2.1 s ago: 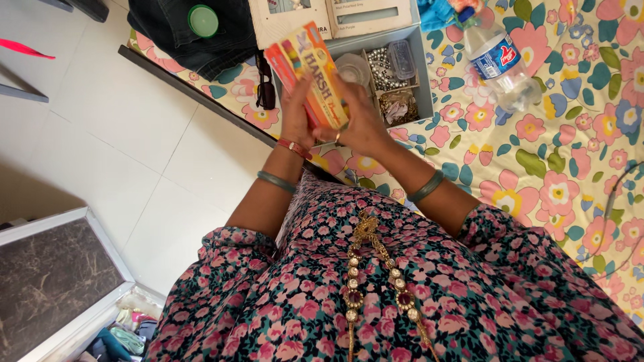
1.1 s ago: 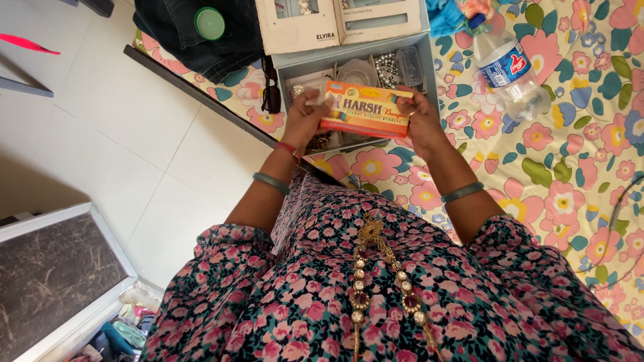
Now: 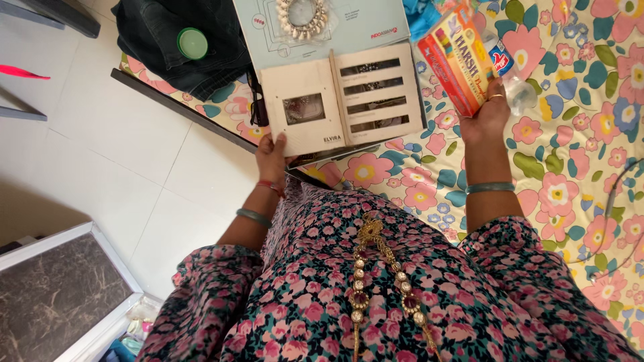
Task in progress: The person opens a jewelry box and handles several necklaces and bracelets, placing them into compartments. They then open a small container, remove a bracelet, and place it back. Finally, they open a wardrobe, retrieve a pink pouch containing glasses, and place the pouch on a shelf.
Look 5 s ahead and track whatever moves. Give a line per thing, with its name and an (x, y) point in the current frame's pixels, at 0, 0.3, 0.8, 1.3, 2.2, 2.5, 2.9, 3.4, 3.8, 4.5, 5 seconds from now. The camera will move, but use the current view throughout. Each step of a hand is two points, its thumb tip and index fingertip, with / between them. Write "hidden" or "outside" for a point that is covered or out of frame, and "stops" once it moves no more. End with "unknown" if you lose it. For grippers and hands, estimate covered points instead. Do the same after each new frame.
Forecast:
orange and yellow Harsh bangle box: (459, 62) (441, 62) (406, 89) (400, 74) (358, 96) stops
white shell bracelet: (303, 14) (303, 14) (303, 14) (303, 14) (303, 14) (303, 14) (297, 3) (298, 23) (295, 86) (295, 103) (294, 100)
small clear plastic bag: (305, 20) (305, 20) (305, 20) (305, 20) (305, 20) (305, 20) (306, 14) (310, 37) (312, 90) (305, 99) (305, 98)
left hand: (283, 134)/(284, 133) (296, 143)/(289, 142) (299, 145)/(287, 148) (341, 152)/(339, 101) (338, 148)/(335, 96) (318, 83)/(312, 66) (305, 22)/(266, 1) (304, 41)/(287, 26) (301, 97)/(296, 81) (295, 108)/(284, 104) (300, 116)/(272, 82)
right hand: (503, 80)/(488, 68) (484, 78)/(471, 71) (457, 77)/(445, 74) (448, 76)/(438, 73) (351, 131)/(364, 93) (354, 127)/(368, 87) (345, 127)/(358, 93) (348, 119)/(360, 92) (327, 96)/(332, 78) (334, 97)/(327, 86) (332, 100)/(330, 83)

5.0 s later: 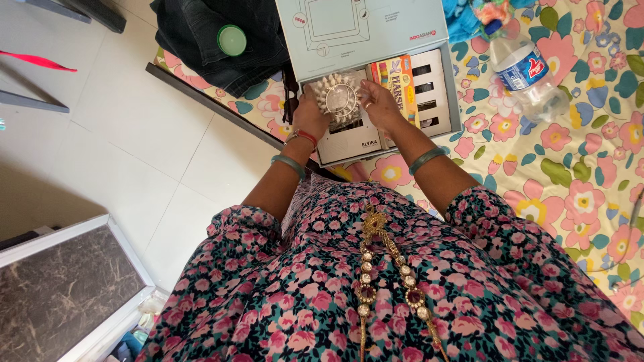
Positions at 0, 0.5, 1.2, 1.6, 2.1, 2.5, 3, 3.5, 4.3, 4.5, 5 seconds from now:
white shell bracelet: (338, 98) (340, 94) (355, 107) (352, 114) (361, 121) (419, 52) (382, 92) (369, 97) (403, 96) (413, 96) (399, 81)
small clear plastic bag: (337, 98) (341, 96) (357, 109) (355, 115) (358, 127) (347, 113) (342, 116) (343, 116) (344, 115) (347, 112) (359, 120)
left hand: (332, 115)/(306, 80) (349, 113)/(336, 64) (351, 116)/(350, 75) (353, 111)/(350, 77) (342, 102)/(341, 98) (333, 101)/(326, 96) (383, 135)/(369, 56) (377, 134)/(374, 65) (353, 134)/(344, 78) (349, 109)/(362, 86) (357, 96)/(353, 98)
right hand: (363, 100)/(362, 83) (357, 99)/(349, 77) (381, 98)/(375, 99) (372, 116)/(364, 97) (371, 110)/(375, 102) (421, 56)/(427, 56) (414, 69)/(376, 78) (426, 60)/(360, 87) (416, 91)/(409, 89) (421, 90)/(414, 88) (377, 87)/(385, 81)

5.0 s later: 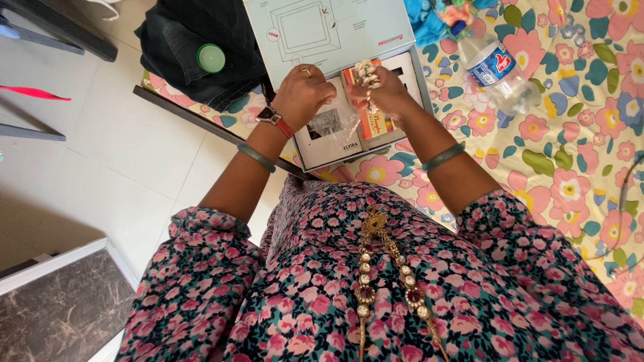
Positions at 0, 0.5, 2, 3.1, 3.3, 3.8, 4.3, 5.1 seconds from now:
white shell bracelet: (368, 81) (345, 96) (343, 100) (346, 106) (345, 111) (342, 123) (340, 120) (337, 101)
small clear plastic bag: (333, 121) (327, 113) (330, 119) (326, 138) (325, 138) (330, 138) (335, 130) (339, 95)
left hand: (329, 98)/(325, 100) (312, 94)/(321, 92) (328, 114)/(329, 109) (321, 105)/(325, 96) (319, 102)/(322, 97) (330, 96)/(334, 100) (327, 86)/(330, 91) (307, 90)/(310, 91)
right hand: (347, 88)/(355, 82) (332, 101)/(336, 91) (340, 94)/(342, 92) (350, 91)/(344, 88) (350, 97)/(342, 92) (346, 93)/(352, 88) (351, 95)/(349, 82) (370, 90)/(369, 83)

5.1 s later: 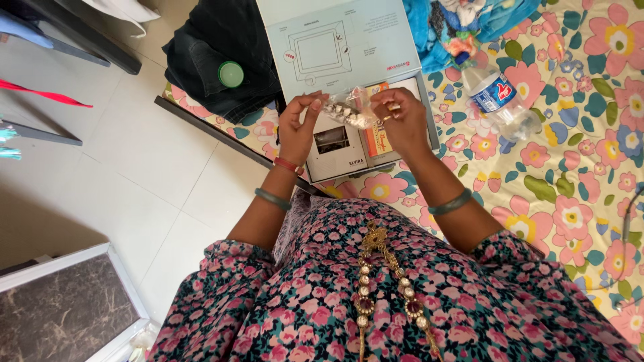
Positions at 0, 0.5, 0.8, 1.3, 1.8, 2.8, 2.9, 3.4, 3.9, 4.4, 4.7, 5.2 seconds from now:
white shell bracelet: (346, 114) (334, 132) (342, 142) (350, 160) (330, 134) (323, 121) (323, 119) (324, 119) (324, 119) hidden hidden hidden
small clear plastic bag: (348, 109) (336, 124) (340, 131) (350, 162) (330, 137) (321, 119) (321, 118) (324, 119) (324, 119) hidden hidden hidden
large cardboard jewelry case with hinged lid: (358, 118) (358, 118) (358, 118) (358, 118) (358, 118) (358, 118) (358, 118) (360, 110) (359, 111) (375, 120) (365, 128) (363, 128)
left hand: (318, 102)/(321, 104) (318, 95)/(310, 99) (321, 110)/(302, 98) (350, 158)/(342, 131) (328, 129)/(323, 115) (335, 140)/(327, 111) (335, 139)/(327, 109) (310, 90)/(278, 72) (260, 66)/(288, 67) (286, 126)/(300, 122) (319, 176)/(307, 162) (324, 176)/(301, 173)
right hand: (377, 105)/(376, 100) (349, 119)/(354, 101) (356, 111)/(353, 105) (352, 133)/(352, 122) (328, 130)/(328, 116) (335, 122)/(328, 105) (334, 121)/(329, 104) (399, 46)/(422, 33) (449, 29)/(423, 36) (492, 72)/(445, 75) (436, 146)/(441, 123) (392, 176)/(390, 168)

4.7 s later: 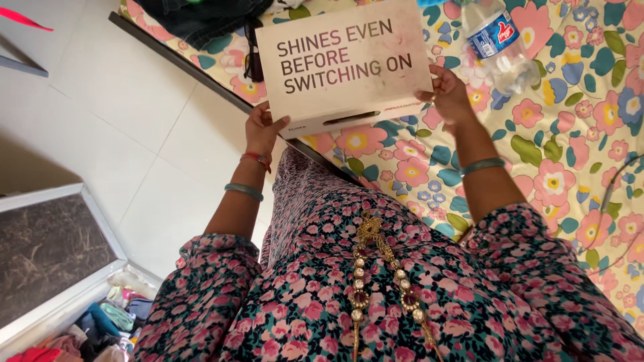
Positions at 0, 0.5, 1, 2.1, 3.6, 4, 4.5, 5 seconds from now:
left hand: (288, 118)/(277, 102) (296, 119)/(272, 116) (322, 117)/(332, 95) (339, 129)/(335, 124) (338, 135)/(337, 132) (337, 137)/(340, 133) (331, 134)/(332, 132) (329, 131)/(323, 132)
right hand: (420, 95)/(428, 68) (371, 128)/(371, 119) (378, 136)/(374, 119) (391, 115)/(392, 114) (374, 126)/(369, 128) (375, 128)/(376, 123) (373, 121)/(373, 127) (380, 126)/(374, 129)

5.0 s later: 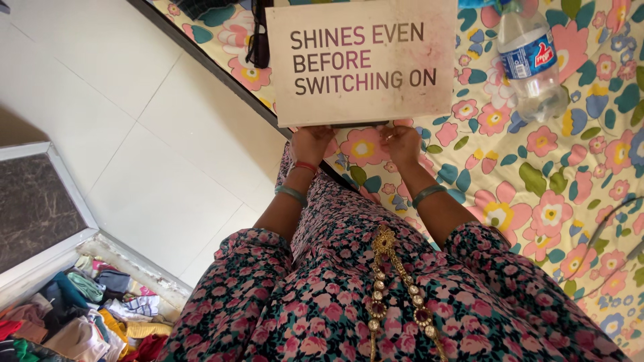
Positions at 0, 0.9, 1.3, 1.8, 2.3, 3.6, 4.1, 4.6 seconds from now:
large cardboard jewelry case with hinged lid: (361, 62) (341, 100) hidden hidden hidden hidden hidden hidden
left hand: (333, 133)/(326, 133) (166, 143)/(164, 126) (42, 343)/(44, 323) outside outside unknown
right hand: (389, 134)/(382, 137) (187, 129)/(184, 120) (24, 325)/(34, 307) outside outside outside outside outside

